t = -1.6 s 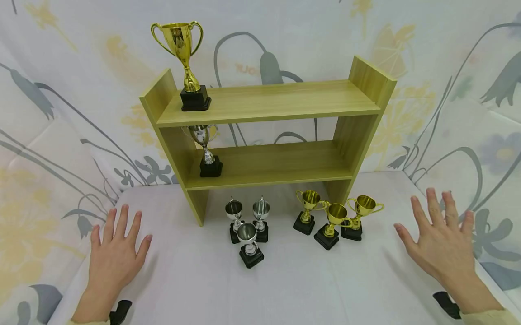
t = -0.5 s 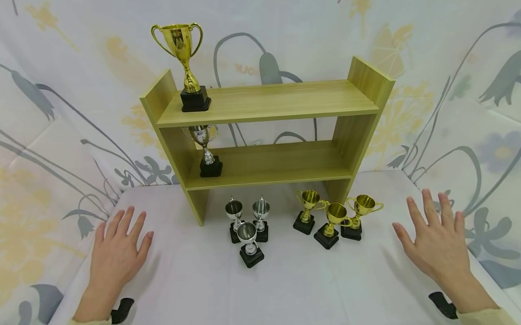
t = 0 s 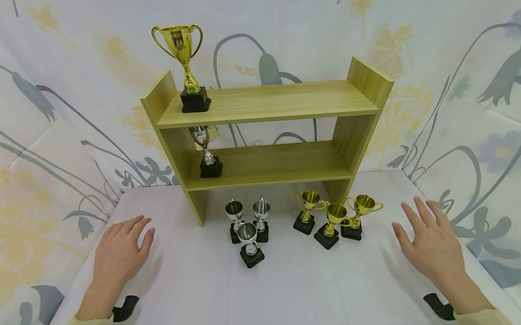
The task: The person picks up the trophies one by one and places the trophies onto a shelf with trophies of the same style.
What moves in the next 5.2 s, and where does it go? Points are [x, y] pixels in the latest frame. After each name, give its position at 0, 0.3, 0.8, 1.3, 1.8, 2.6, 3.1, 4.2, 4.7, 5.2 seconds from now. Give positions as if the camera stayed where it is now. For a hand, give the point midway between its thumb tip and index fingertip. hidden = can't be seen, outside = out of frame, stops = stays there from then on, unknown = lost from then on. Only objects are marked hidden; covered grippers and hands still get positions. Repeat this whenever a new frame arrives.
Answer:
left hand: [154, 224] [157, 222] [166, 211] [177, 196] [185, 184] [189, 179] stops
right hand: [400, 214] [398, 218] [391, 222] [387, 221] [376, 219] [362, 217] [360, 216] stops

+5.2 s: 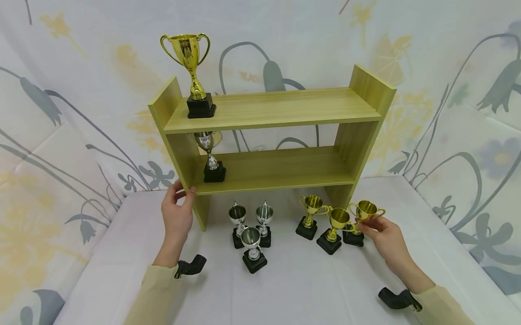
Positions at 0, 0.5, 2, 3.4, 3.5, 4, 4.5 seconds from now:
gold trophy with black base: [360, 222] [359, 222] [368, 212] [378, 192] [376, 188] [367, 184] [363, 171]
right hand: [359, 221] [360, 222] [368, 212] [376, 193] [374, 191] [367, 187] [362, 175]

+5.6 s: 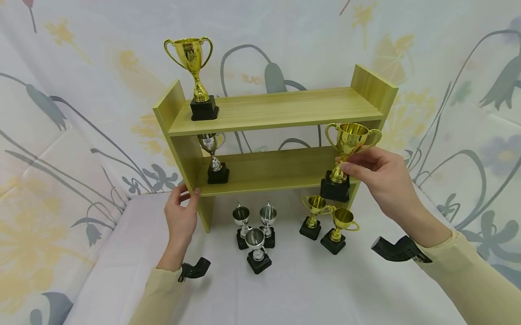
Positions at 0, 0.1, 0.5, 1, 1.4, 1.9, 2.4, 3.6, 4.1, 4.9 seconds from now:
gold trophy with black base: [343, 162] [342, 161] [339, 161] [334, 161] [323, 155] [313, 152] [313, 150] [309, 146] [312, 143] [305, 133]
right hand: [342, 163] [342, 163] [339, 163] [334, 163] [324, 157] [314, 153] [313, 151] [310, 146] [312, 144] [306, 133]

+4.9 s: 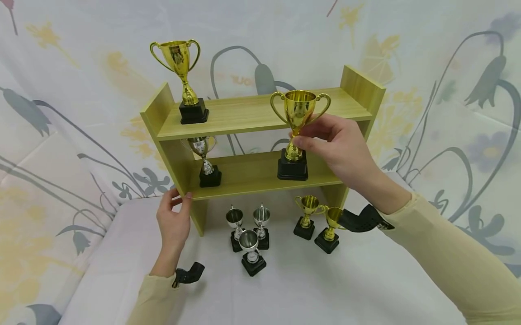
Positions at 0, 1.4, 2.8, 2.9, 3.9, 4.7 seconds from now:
gold trophy with black base: [296, 135] [290, 93] [271, 73] [270, 74] [254, 81] [243, 79]
right hand: [296, 135] [290, 92] [271, 70] [270, 71] [254, 83] [244, 82]

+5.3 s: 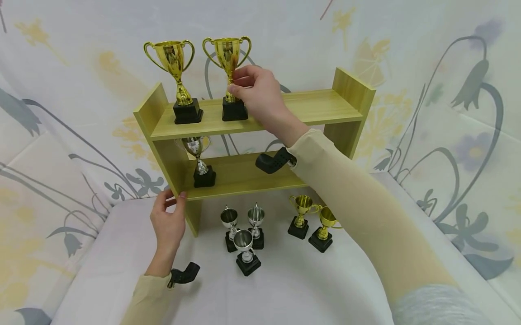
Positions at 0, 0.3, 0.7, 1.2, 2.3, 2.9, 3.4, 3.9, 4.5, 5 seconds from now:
right hand: [231, 84] [229, 84] [226, 83] [226, 83] [236, 81] [248, 84] [256, 89] [273, 100] [297, 128] [306, 143]

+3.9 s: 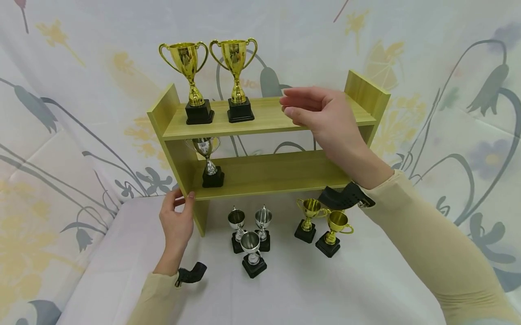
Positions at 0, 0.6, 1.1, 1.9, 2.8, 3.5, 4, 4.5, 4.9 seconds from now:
right hand: [286, 102] [309, 131] [317, 146] [331, 173] [333, 196] [336, 208] [336, 218] [333, 228] [332, 232]

